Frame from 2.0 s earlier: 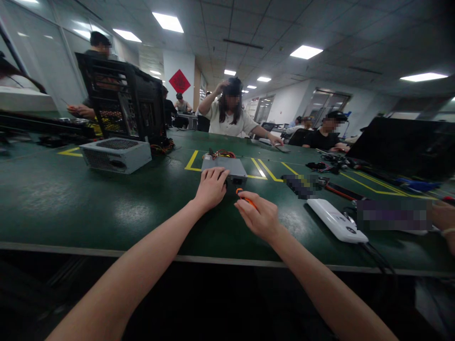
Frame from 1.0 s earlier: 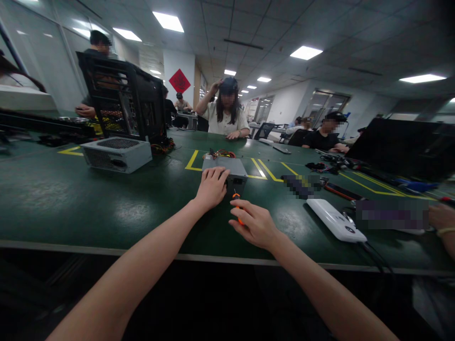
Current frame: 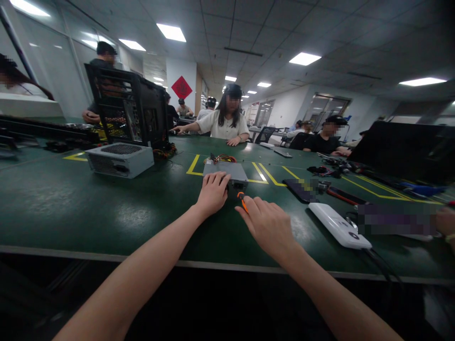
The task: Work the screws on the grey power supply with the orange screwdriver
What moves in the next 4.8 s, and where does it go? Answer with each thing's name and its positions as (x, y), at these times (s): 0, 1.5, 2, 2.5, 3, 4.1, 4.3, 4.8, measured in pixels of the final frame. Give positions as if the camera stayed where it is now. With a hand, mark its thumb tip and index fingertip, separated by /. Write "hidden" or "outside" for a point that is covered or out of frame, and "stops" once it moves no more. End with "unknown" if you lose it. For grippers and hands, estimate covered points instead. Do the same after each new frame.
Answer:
orange and black screwdriver: (242, 198) (242, 200) (243, 201) (241, 211) stops
right hand: (241, 208)/(244, 202) (243, 211)/(242, 204) (244, 210)/(242, 205) (239, 210)/(241, 209) (237, 206)/(235, 207) stops

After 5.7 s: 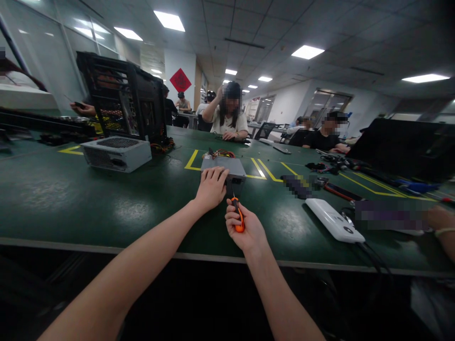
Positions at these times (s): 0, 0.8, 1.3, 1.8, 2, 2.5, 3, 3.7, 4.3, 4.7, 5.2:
orange and black screwdriver: (237, 206) (236, 200) (237, 194) (242, 192) (243, 193) (241, 193) (242, 192) (243, 193) (245, 193) (244, 193) (240, 194)
left hand: (225, 186)/(230, 172) (232, 185)/(233, 184) (233, 183)/(234, 184) (227, 182)/(233, 173) stops
right hand: (237, 203)/(232, 200) (236, 197)/(232, 195) (239, 219)/(232, 204) (242, 204)/(242, 201) (245, 206)/(241, 200) (244, 207)/(240, 200) (242, 209)/(236, 203) (245, 207)/(239, 198) (247, 204)/(245, 199) (245, 206)/(243, 201) (241, 207)/(236, 205)

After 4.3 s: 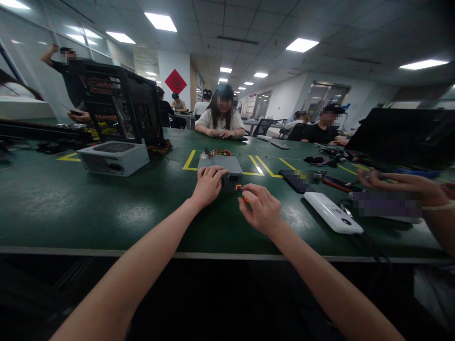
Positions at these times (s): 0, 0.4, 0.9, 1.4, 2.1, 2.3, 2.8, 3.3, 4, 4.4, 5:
orange and black screwdriver: (239, 189) (238, 190) (234, 191) (236, 191) (234, 190) (236, 188) (235, 187) (236, 189) (232, 181) (235, 186) (238, 187)
right hand: (241, 201)/(239, 195) (240, 202)/(237, 198) (236, 204)/(231, 202) (238, 203)/(232, 197) (238, 203)/(233, 198) (241, 199)/(237, 195) (235, 199)/(238, 192) (239, 200)/(238, 192) (234, 190)/(230, 185) (239, 199)/(235, 195) (240, 199)/(238, 192)

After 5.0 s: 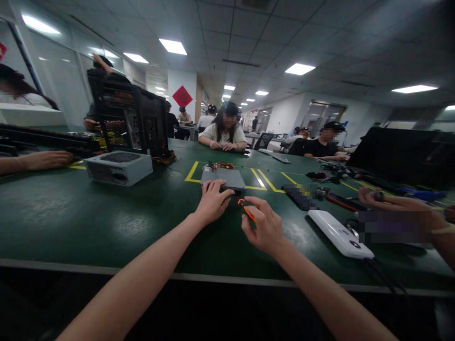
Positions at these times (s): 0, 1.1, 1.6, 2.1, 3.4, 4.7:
right hand: (244, 216)/(243, 209) (240, 218)/(236, 210) (239, 221)/(240, 214) (243, 219)/(240, 213) (234, 222)/(233, 213) (243, 221)/(238, 210)

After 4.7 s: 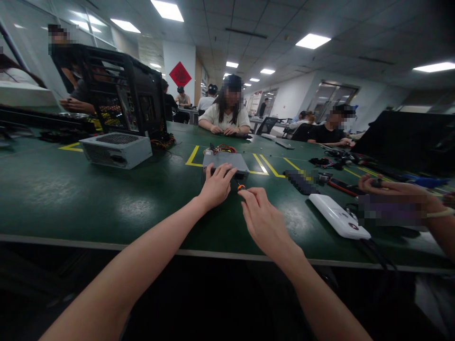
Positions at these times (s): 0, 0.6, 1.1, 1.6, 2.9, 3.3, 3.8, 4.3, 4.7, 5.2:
right hand: (246, 202)/(241, 192) (248, 194)/(249, 185) (245, 198)/(240, 185) (245, 193)/(245, 185) (246, 193)/(245, 185) (245, 196)/(242, 188) (243, 196)/(243, 189) (244, 201)/(242, 192) stops

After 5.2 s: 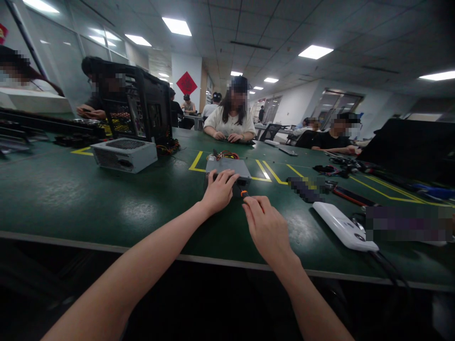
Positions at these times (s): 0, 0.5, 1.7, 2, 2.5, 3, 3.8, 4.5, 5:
right hand: (247, 207)/(245, 200) (248, 208)/(247, 200) (247, 211)/(244, 200) (247, 209)/(248, 200) (246, 211)/(243, 200) (248, 204)/(248, 197) (251, 199)/(252, 195) (249, 205)/(248, 197) (238, 212)/(235, 202)

